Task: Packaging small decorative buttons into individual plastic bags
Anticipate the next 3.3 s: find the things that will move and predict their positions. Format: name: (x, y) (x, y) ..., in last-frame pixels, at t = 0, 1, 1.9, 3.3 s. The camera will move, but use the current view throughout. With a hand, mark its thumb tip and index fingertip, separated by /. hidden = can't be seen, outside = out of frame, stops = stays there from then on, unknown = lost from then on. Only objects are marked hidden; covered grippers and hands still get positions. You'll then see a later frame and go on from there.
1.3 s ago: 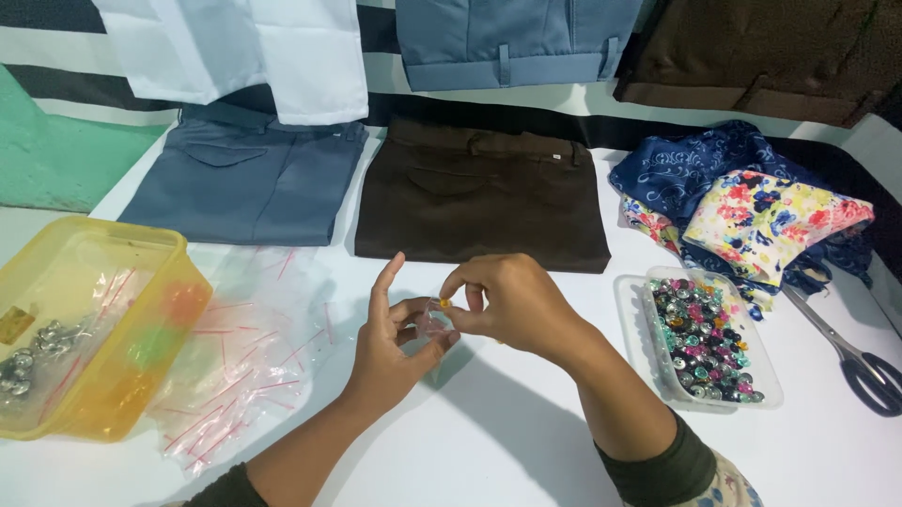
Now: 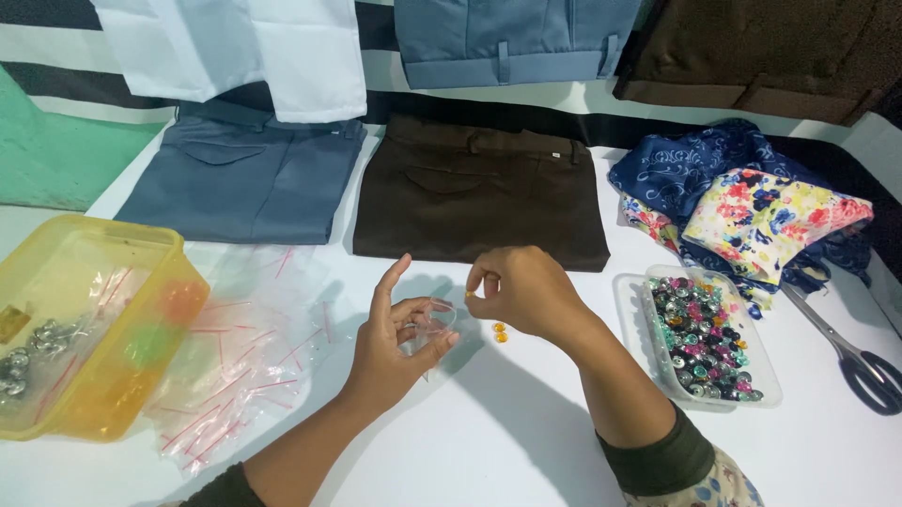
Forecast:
left hand: (455, 340)/(405, 261) (456, 340)/(412, 260) (456, 335)/(415, 263) (419, 314)/(429, 266)
right hand: (473, 304)/(475, 293) (496, 328)/(500, 315) (437, 311)/(441, 299) (440, 317)/(443, 310)

